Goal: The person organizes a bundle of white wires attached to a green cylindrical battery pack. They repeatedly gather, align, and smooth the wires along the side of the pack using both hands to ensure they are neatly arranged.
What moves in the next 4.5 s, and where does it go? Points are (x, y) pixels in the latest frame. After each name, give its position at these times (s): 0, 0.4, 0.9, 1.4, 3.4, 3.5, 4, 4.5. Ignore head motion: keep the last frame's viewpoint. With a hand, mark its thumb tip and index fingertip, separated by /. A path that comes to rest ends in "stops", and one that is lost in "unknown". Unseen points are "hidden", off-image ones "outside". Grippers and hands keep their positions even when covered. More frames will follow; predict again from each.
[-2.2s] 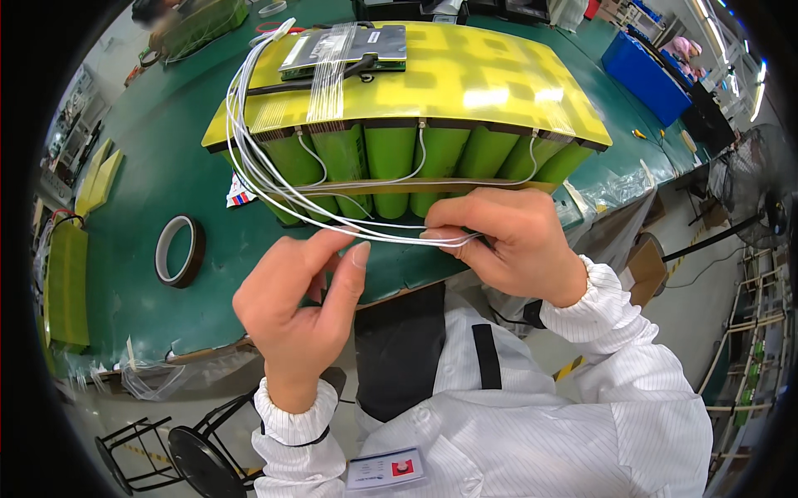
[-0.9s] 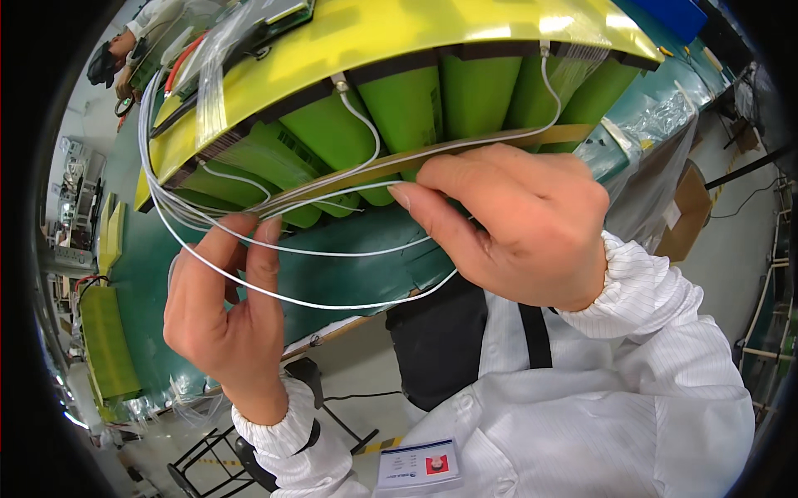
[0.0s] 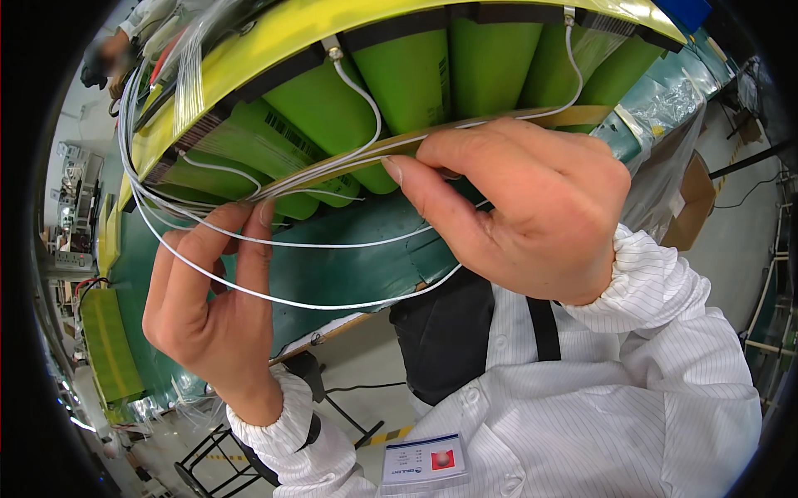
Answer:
bundle of white wires: (272, 193) (275, 191) (284, 188) (289, 186) (272, 196) (267, 198) (270, 197) (272, 217)
left hand: (260, 214)/(236, 201) (262, 209)/(235, 211) (263, 202)/(231, 212) (260, 203)/(233, 210) (254, 218)/(223, 205) (254, 227)/(218, 206) (271, 242)/(248, 206) (320, 229)/(304, 206)
right hand: (419, 167)/(433, 156) (419, 165)/(432, 154) (425, 171)/(432, 136) (449, 171)/(455, 155) (448, 181)/(469, 179) (453, 187)/(472, 183) (453, 216)/(424, 176) (464, 189)/(444, 174)

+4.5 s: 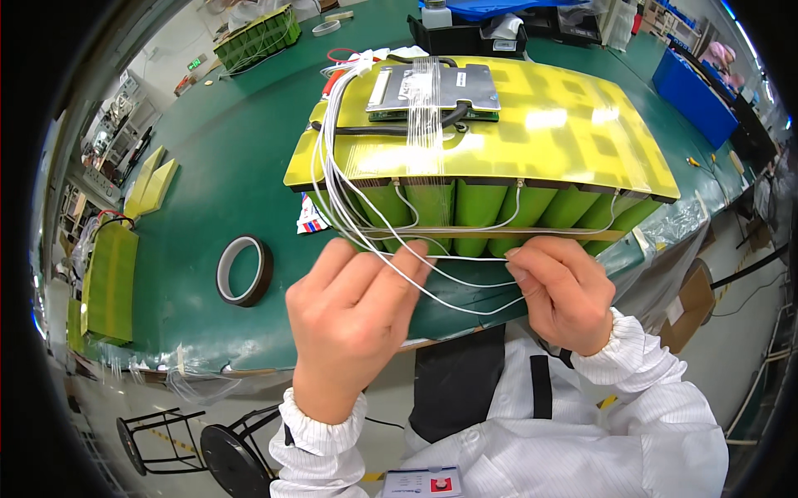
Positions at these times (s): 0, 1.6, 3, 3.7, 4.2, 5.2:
bundle of white wires: (380, 243) (391, 227) (407, 223) (398, 224) (412, 224) (403, 221)
left hand: (414, 264)/(419, 244) (375, 236)/(351, 228) (399, 227)/(362, 228) (411, 229)/(367, 228) (410, 226)/(372, 221) (388, 222)/(349, 234)
right hand: (519, 264)/(515, 251) (490, 260)/(514, 271) (473, 229)/(515, 255) (477, 234)/(519, 254) (553, 241)/(586, 254) (507, 258)/(526, 263)

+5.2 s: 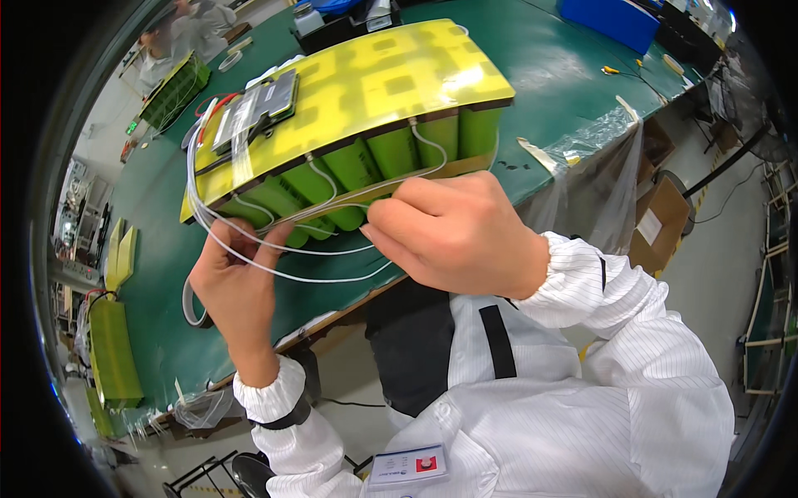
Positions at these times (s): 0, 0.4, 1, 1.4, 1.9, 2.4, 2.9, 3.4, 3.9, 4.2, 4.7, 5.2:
bundle of white wires: (281, 223) (269, 232) (272, 234) (264, 230) (264, 229) (280, 225) (276, 229) (280, 224) (297, 216) stops
left hand: (282, 226)/(253, 247) (264, 264)/(244, 270) (241, 278)/(230, 272) (243, 263)/(226, 247) (247, 230)/(234, 211) (270, 232)/(257, 225) (261, 241)/(253, 235) (276, 235)/(264, 232) (272, 228)/(261, 224) (269, 227)/(259, 222) (270, 229)/(259, 227) (272, 229)/(258, 231)
right hand: (380, 225)/(394, 224) (381, 223)/(398, 221) (442, 243)/(444, 229) (450, 204)/(449, 185) (449, 199)/(448, 191) (425, 220)/(426, 213) (408, 216)/(415, 210) (401, 204)/(411, 201) (427, 195)/(440, 186) (446, 188)/(459, 182) stops

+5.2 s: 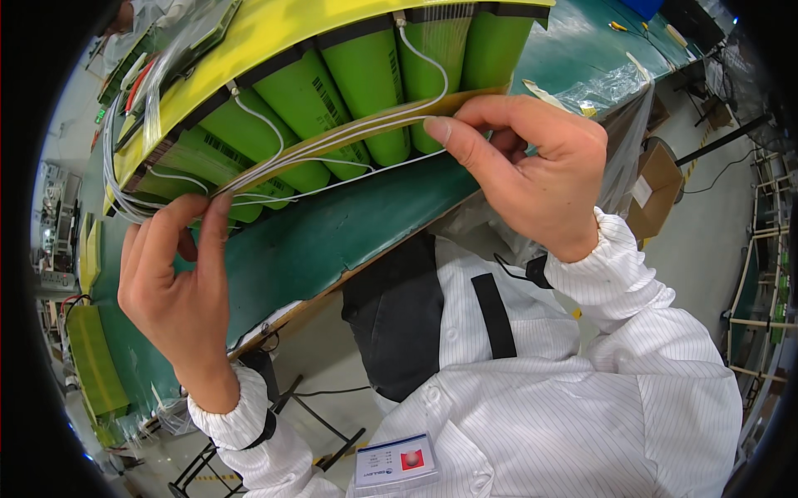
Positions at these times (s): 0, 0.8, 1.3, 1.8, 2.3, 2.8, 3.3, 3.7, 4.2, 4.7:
bundle of white wires: (243, 182) (265, 171) (281, 160) (281, 162) (284, 159) (269, 167) (245, 182) (243, 187) (235, 190) (247, 185)
left hand: (218, 201)/(200, 207) (223, 196)/(196, 209) (215, 197)/(191, 212) (209, 196)/(187, 218) (208, 195)/(190, 209) (207, 203)/(182, 202) (197, 240)/(176, 210) (216, 226)/(204, 204) (220, 238)/(207, 213) (230, 235)/(224, 211)
right hand: (441, 128)/(459, 125) (430, 130)/(449, 123) (422, 129)/(455, 125) (439, 124)/(488, 129) (449, 130)/(503, 125) (483, 115)/(516, 101) (494, 82)/(483, 85) (511, 82)/(503, 88) (527, 68)/(516, 70) (514, 76)/(507, 83)

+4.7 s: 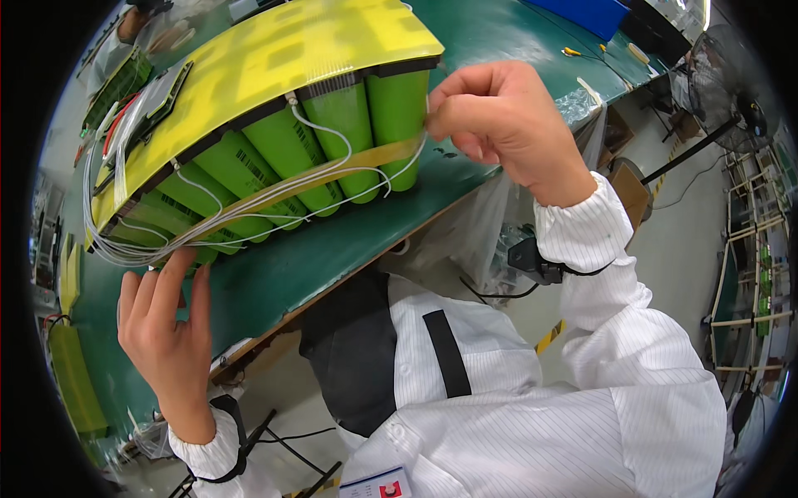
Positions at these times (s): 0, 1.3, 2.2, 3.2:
left hand: (193, 273)/(186, 251) (178, 254)/(163, 234) (173, 260)/(161, 248) (208, 270)/(194, 257)
right hand: (441, 119)/(438, 125) (480, 130)/(475, 106) (477, 157)/(487, 135) (453, 147)/(465, 142)

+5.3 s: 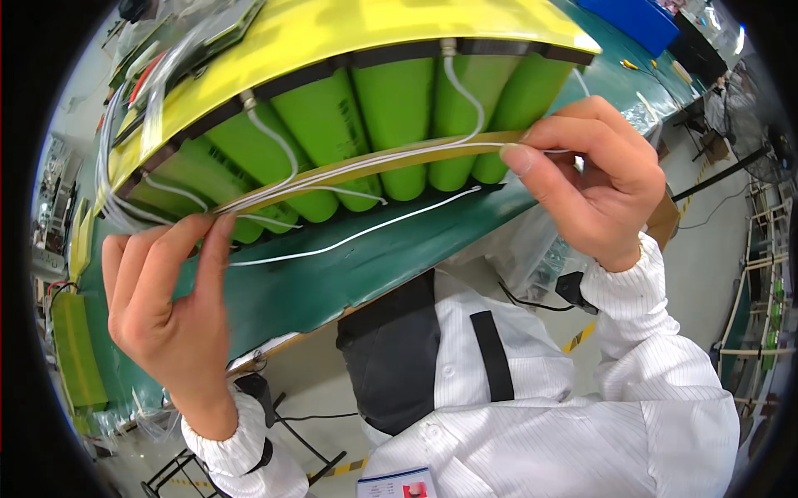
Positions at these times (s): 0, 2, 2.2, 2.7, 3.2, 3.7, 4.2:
bundle of white wires: (249, 200) (302, 196) (305, 197) (292, 206) (292, 207) (279, 217) (275, 217)
left hand: (215, 228)/(201, 221) (172, 251)/(168, 247) (172, 252)/(164, 258) (172, 254)/(156, 274) (170, 254)/(157, 272) (167, 254)/(153, 273) (170, 250)/(158, 267)
right hand: (507, 154)/(527, 141) (511, 128)/(497, 126) (528, 131)/(507, 146) (522, 139)/(508, 150) (522, 125)/(498, 125) (507, 129)/(488, 136) (493, 114)/(476, 124)

